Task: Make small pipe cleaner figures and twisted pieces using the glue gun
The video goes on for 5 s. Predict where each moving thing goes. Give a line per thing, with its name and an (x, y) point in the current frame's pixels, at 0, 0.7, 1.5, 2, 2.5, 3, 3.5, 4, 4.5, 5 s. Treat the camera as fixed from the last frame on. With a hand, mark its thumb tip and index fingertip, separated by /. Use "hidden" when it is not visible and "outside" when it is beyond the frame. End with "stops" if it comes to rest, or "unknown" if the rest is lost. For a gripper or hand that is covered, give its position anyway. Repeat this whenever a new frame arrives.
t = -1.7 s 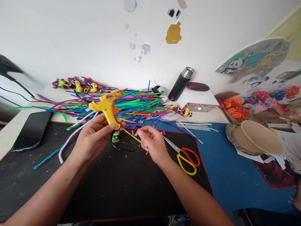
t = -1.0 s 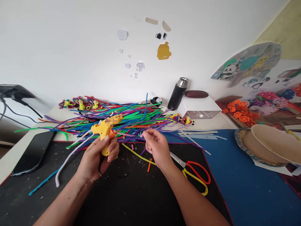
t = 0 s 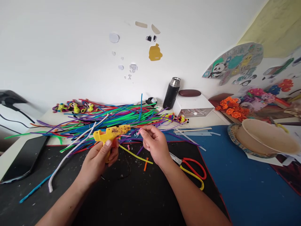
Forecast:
yellow hot glue gun: (110, 135) (112, 136) (112, 137) (113, 137) (113, 137) (113, 137) (114, 138) (115, 137) (116, 137) (110, 140)
tiny pink craft piece: (138, 132) (137, 133) (137, 133) (138, 133) (139, 132) (140, 131) (141, 130) (143, 129) stops
left hand: (112, 139)/(117, 150) (115, 141)/(116, 155) (116, 142)/(115, 157) (116, 142)/(115, 157) (115, 142)/(114, 157) (116, 142)/(115, 157) (116, 143)/(115, 158) (117, 143)/(115, 159) (119, 142)/(116, 159) (115, 145)/(117, 156)
right hand: (141, 129)/(141, 132) (139, 130)/(140, 134) (140, 130)/(140, 133) (141, 129)/(141, 132) (142, 129)/(141, 131) (143, 128)/(142, 131) (144, 127)/(143, 131) (145, 126)/(145, 130) (146, 126)/(145, 131) (148, 125)/(147, 128)

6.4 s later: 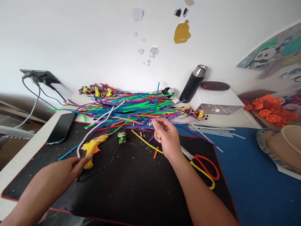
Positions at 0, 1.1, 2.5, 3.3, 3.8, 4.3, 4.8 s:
small green pipe cleaner figure: (122, 137) (119, 136) (128, 139) (129, 139) (129, 139) (128, 138) (128, 136)
tiny pink craft piece: (152, 122) (140, 132) hidden hidden hidden hidden hidden
left hand: (87, 157)/(84, 164) (120, 142)/(120, 128) (129, 147)/(129, 130) (129, 147)/(130, 130) (130, 146)/(130, 130) (129, 144)/(129, 127) (129, 142)/(128, 126)
right hand: (153, 121)/(153, 124) (141, 129)/(141, 134) (133, 138)/(133, 143) (133, 139)/(134, 142) (133, 139)/(133, 142) (134, 137)/(134, 142) (131, 140)/(132, 142)

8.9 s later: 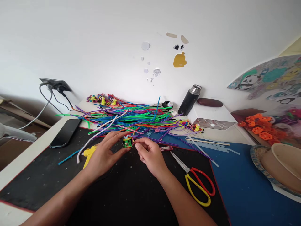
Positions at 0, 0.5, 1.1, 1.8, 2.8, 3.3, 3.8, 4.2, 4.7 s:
small green pipe cleaner figure: (128, 142) (128, 142) (129, 143) (128, 146) (130, 148) (130, 148) (160, 125) (158, 125) (154, 128)
left hand: (129, 147)/(130, 133) (130, 147)/(130, 133) (130, 150)/(131, 134) (128, 153)/(133, 134) (126, 155)/(132, 135) (126, 156)/(132, 135) (136, 142)/(138, 141) (140, 142)/(143, 143) (139, 142)/(140, 145)
right hand: (135, 143)/(134, 144) (136, 142)/(135, 144) (135, 146)/(136, 135) (129, 155)/(129, 138) (129, 157)/(129, 140) (128, 156)/(130, 141) (159, 128)/(161, 125) (157, 129)/(158, 125) (154, 130)/(155, 126)

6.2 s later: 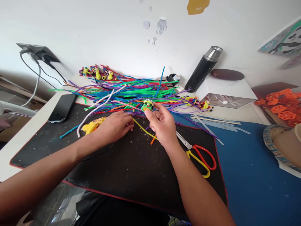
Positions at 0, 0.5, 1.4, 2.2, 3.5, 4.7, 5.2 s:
small green pipe cleaner figure: (148, 105) (146, 106) (143, 110) (131, 130) (131, 131) hidden hidden
tiny pink craft piece: hidden hidden hidden (107, 130) (115, 129) (123, 134) (125, 132)
left hand: (133, 125)/(132, 128) (134, 125)/(132, 125) (132, 128)/(132, 128) (108, 128)/(105, 129) (116, 131)/(117, 128) (123, 135)/(127, 127) (127, 137)/(125, 142)
right hand: (145, 109)/(148, 105) (144, 110)/(146, 106) (140, 113)/(143, 107) (129, 136)/(131, 125) (132, 130)/(131, 128) (124, 131)/(126, 134) (125, 130)/(127, 133)

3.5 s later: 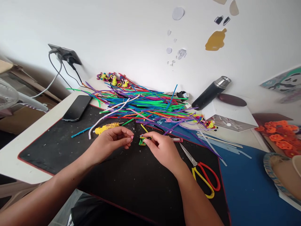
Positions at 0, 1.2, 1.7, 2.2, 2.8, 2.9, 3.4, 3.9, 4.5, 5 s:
tiny pink craft piece: (132, 137) (139, 143) (140, 142) (140, 142) (139, 142) (140, 141) (141, 141) (138, 143) (94, 135) (88, 142)
left hand: (134, 139)/(133, 137) (141, 144)/(141, 136) (145, 147)/(139, 151) (143, 145)/(141, 153) (140, 146)/(134, 153) (140, 146)/(132, 155) (140, 145)/(140, 144) (139, 146)/(137, 149) (96, 130)/(95, 137) (88, 142)/(94, 148)
right hand: (145, 140)/(143, 137) (141, 141)/(141, 143) (141, 140)/(141, 142) (141, 140)/(141, 141) (141, 140)/(141, 143) (141, 140)/(141, 143) (142, 140)/(142, 142) (138, 142)/(138, 145) (123, 148)/(123, 149) (96, 146)/(104, 138)

